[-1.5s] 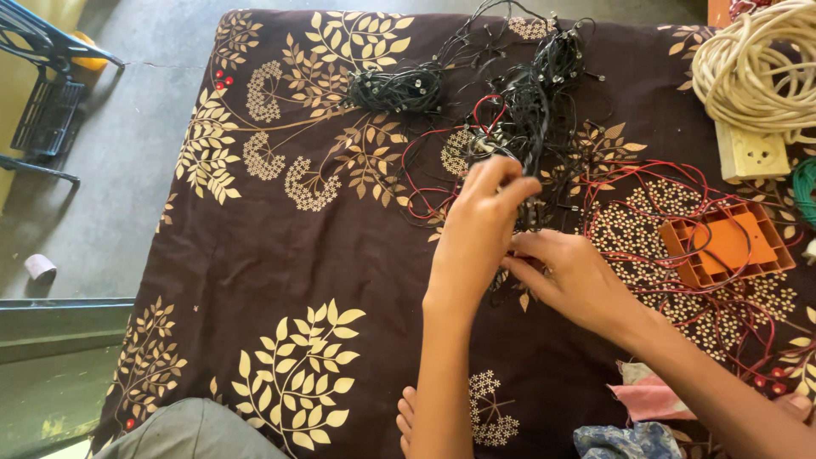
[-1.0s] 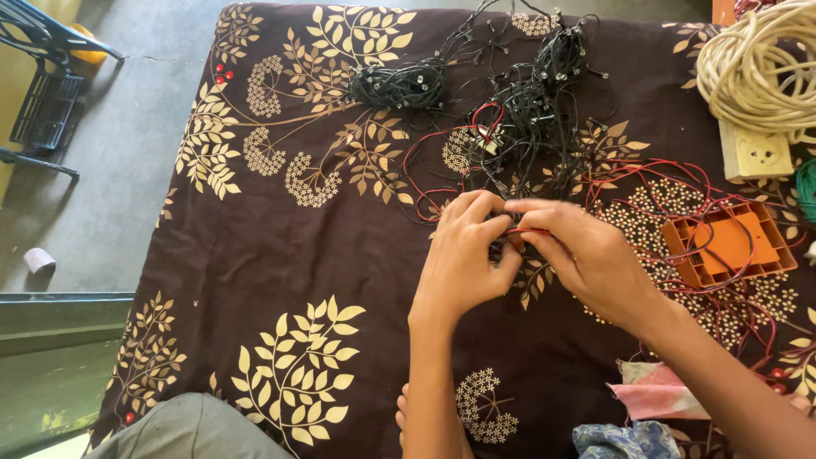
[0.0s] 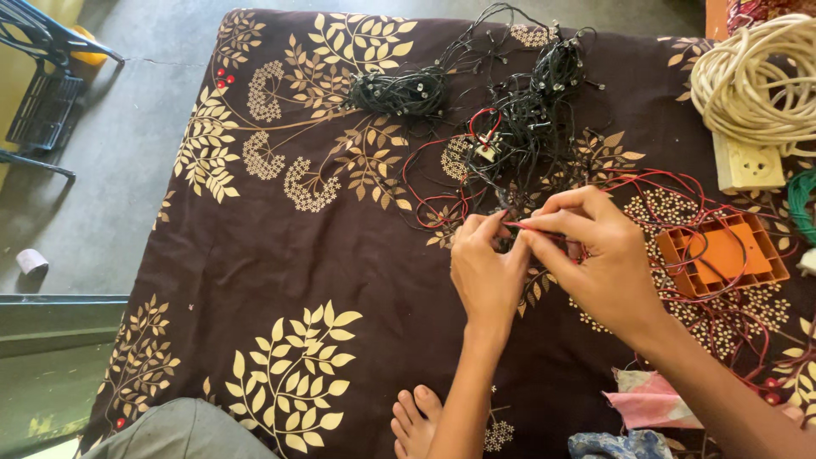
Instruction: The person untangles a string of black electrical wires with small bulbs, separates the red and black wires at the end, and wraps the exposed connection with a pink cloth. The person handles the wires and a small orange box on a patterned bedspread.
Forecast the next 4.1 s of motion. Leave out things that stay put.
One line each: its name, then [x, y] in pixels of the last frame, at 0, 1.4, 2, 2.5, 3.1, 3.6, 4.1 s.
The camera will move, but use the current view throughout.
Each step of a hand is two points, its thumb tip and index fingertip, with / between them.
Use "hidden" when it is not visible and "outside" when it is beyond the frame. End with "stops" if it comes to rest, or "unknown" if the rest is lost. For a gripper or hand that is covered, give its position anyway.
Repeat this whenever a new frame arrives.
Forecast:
black string lights with small bulbs: [525, 140] [512, 146] [499, 146] [498, 141] [500, 142] [508, 139] [511, 143]
red and black wire with white plug: [513, 224] [557, 171] [558, 213] [476, 205] [494, 211] [530, 189] [531, 220]
left hand: [524, 227]/[508, 212] [395, 238]/[399, 206] [386, 249]/[382, 263] [460, 227]/[464, 210] [479, 242]/[466, 231] [488, 249]/[440, 212] [518, 234]/[508, 200]
right hand: [533, 238]/[527, 222] [673, 152]/[669, 153] [619, 211]/[617, 205] [499, 217]/[487, 198] [516, 211]/[516, 205] [631, 166]/[607, 171] [601, 170]/[586, 180]

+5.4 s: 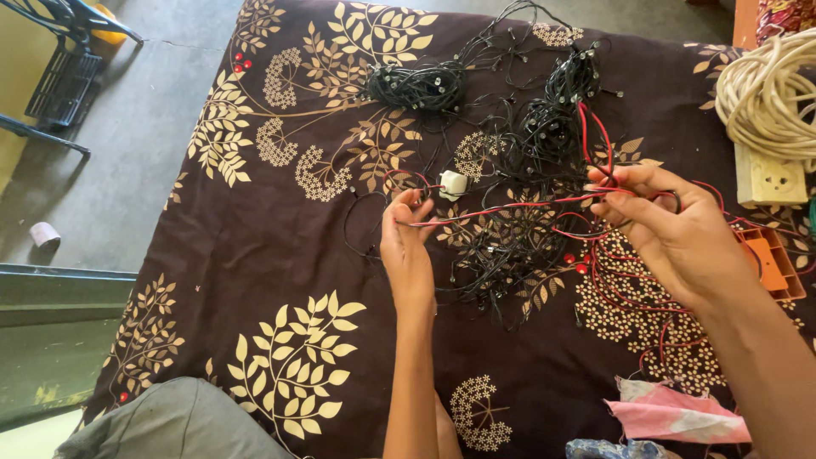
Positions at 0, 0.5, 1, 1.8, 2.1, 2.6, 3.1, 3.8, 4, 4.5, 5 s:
black string lights with small bulbs: [535, 153] [535, 153] [541, 148] [546, 145] [542, 141] [533, 146] [538, 146] [526, 138] [529, 144] [529, 143] [531, 155]
red and black wire with white plug: [542, 203] [548, 254] [588, 203] [567, 221] [565, 227] [524, 202] [536, 217] [545, 162] [561, 164] [576, 160] [596, 170]
left hand: [398, 207]/[415, 192] [572, 240]/[580, 233] [501, 229]/[499, 214] [491, 252]/[501, 205] [530, 239]/[528, 223] [544, 263]/[542, 245] [522, 236]/[513, 204] [487, 227]/[489, 212] [472, 227]/[473, 212] [531, 230]/[519, 195] [536, 208]/[535, 217]
right hand: [623, 193]/[615, 175] [572, 239]/[549, 199] [651, 183]/[634, 202] [608, 271]/[608, 267] [608, 275]/[606, 256] [525, 212]/[525, 202] [550, 238]/[541, 232] [576, 183]/[573, 170] [581, 197]/[579, 184] [570, 209]/[570, 190] [622, 167]/[584, 171]

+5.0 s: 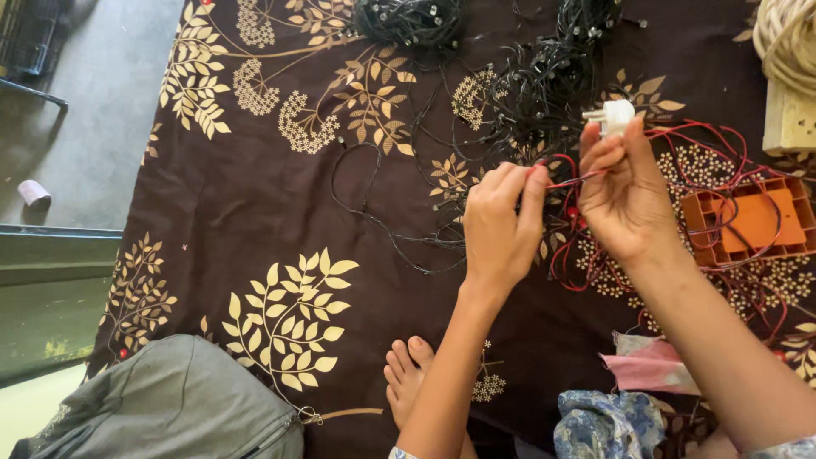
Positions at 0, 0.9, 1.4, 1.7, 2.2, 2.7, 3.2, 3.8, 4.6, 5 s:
black string lights with small bulbs: [535, 108] [485, 120] [476, 103] [485, 101] [483, 106] [488, 102] [485, 104] [472, 102] [499, 96] [531, 64]
red and black wire with white plug: [612, 125] [491, 211] [502, 176] [491, 170] [440, 160] [503, 170] [547, 140] [538, 114] [485, 179] [467, 183]
left hand: [540, 173]/[538, 181] [475, 151]/[483, 159] [489, 159]/[493, 140] [513, 176]/[501, 133] [472, 159]/[427, 124] [514, 189]/[489, 125] [463, 176]/[460, 150] [492, 172]/[487, 159] [510, 175]/[484, 134] [488, 165]/[475, 106]
right hand: [643, 116]/[597, 122] [518, 191]/[509, 175] [527, 162]/[509, 147] [515, 147]/[504, 129] [518, 180]/[508, 166] [520, 175]/[516, 131] [573, 134]/[564, 106] [563, 124]/[564, 76] [517, 178]/[500, 141] [540, 147]/[519, 119]

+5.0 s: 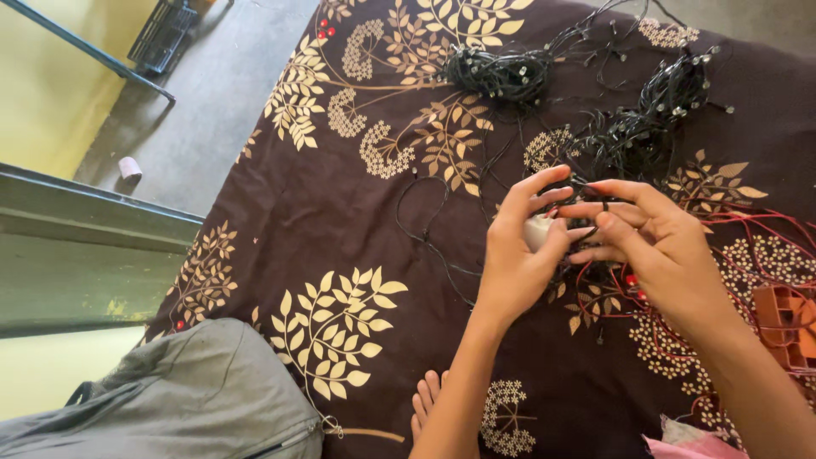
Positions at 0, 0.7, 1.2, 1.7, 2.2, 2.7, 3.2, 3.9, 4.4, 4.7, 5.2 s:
black string lights with small bulbs: [618, 147] [629, 157] [613, 174] [564, 130] [497, 115] [501, 128] stops
red and black wire with white plug: [543, 232] [591, 257] [720, 319] [693, 302] [691, 288] [647, 285] [647, 288] [668, 303] hidden hidden hidden
pink cloth: [695, 444] [695, 444] [695, 444] [695, 444] [695, 444] [695, 444] outside outside hidden hidden hidden
left hand: [559, 222]/[555, 171] [565, 227]/[563, 186] [621, 264]/[659, 234] [565, 214]/[582, 169] [494, 172]/[506, 134] [660, 291]/[656, 262] [657, 299]/[654, 264] [691, 328]/[682, 278] unknown
right hand: [609, 215]/[592, 188] [599, 282]/[594, 210] [720, 269]/[731, 268] [692, 269]/[695, 238] [705, 246]/[692, 226] [697, 293]/[703, 257] [692, 453]/[679, 382] [776, 428]/[782, 412] unknown

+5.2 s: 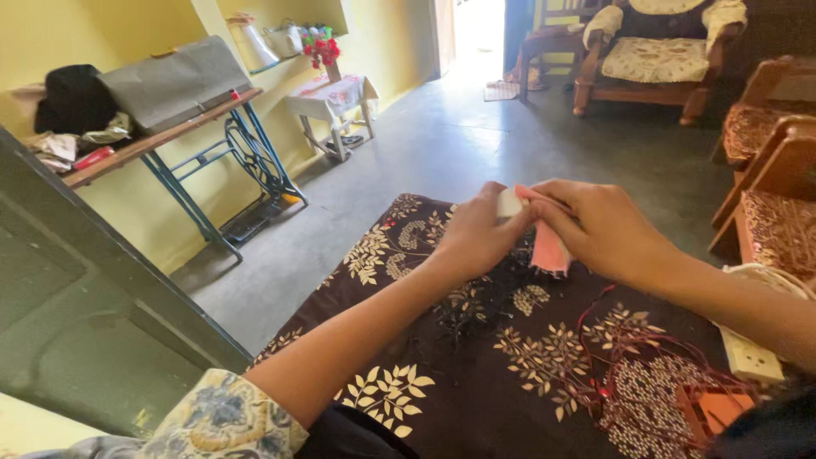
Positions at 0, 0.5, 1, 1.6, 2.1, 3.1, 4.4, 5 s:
red and black wire with white plug: [510, 204] [526, 234] [618, 236] [619, 294] [586, 274] [590, 255] [610, 212] [584, 250]
pink cloth: [548, 240] [666, 264] [651, 227] [613, 230] [659, 322] [692, 298] [655, 278] [640, 267]
left hand: [539, 208]/[506, 199] [545, 247]/[519, 220] [653, 243]/[643, 225] [611, 246]/[627, 237] [593, 285]/[608, 264] [612, 271]/[604, 238] [623, 184]/[630, 221] [585, 185]/[617, 236]
right hand: [532, 203]/[523, 192] [625, 247]/[627, 231] [635, 226]/[613, 195] [629, 269]/[586, 226] [596, 295]/[566, 252] [646, 267]/[624, 261] [651, 238]/[641, 230] [621, 254]/[621, 237]

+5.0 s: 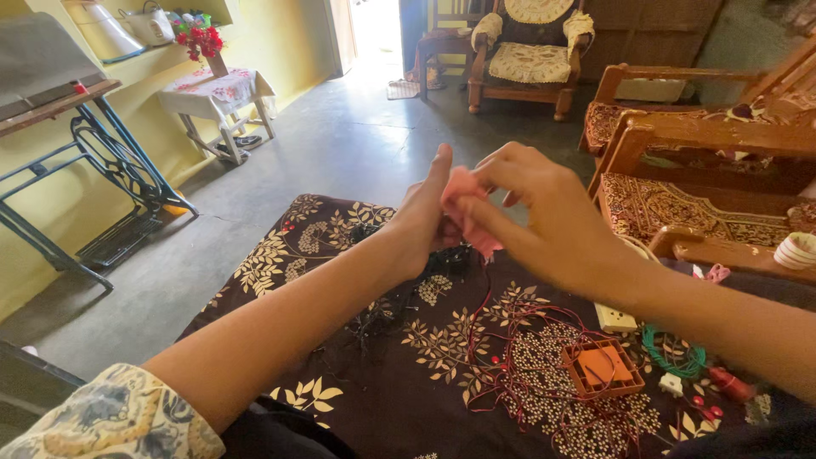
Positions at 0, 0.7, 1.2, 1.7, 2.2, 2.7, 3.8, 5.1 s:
red and black wire with white plug: [451, 210] [445, 175] [457, 192] [448, 199] [452, 203] [405, 149] [448, 219] [482, 212]
pink cloth: [469, 210] [463, 184] [491, 195] [491, 219] [483, 230] [531, 208] [500, 245] [508, 225]
left hand: [444, 146]/[479, 194] [430, 148]/[457, 190] [443, 173]/[465, 184] [452, 163]/[458, 184] [477, 178]/[468, 191] [404, 101]/[406, 135] [451, 228]/[436, 210] [454, 211]/[461, 185]
right hand: [467, 204]/[468, 189] [468, 192]/[473, 189] [484, 197]/[472, 201] [486, 207]/[467, 226] [472, 215]/[478, 246] [514, 176]/[531, 216] [466, 212]/[468, 213] [493, 201]/[485, 203]

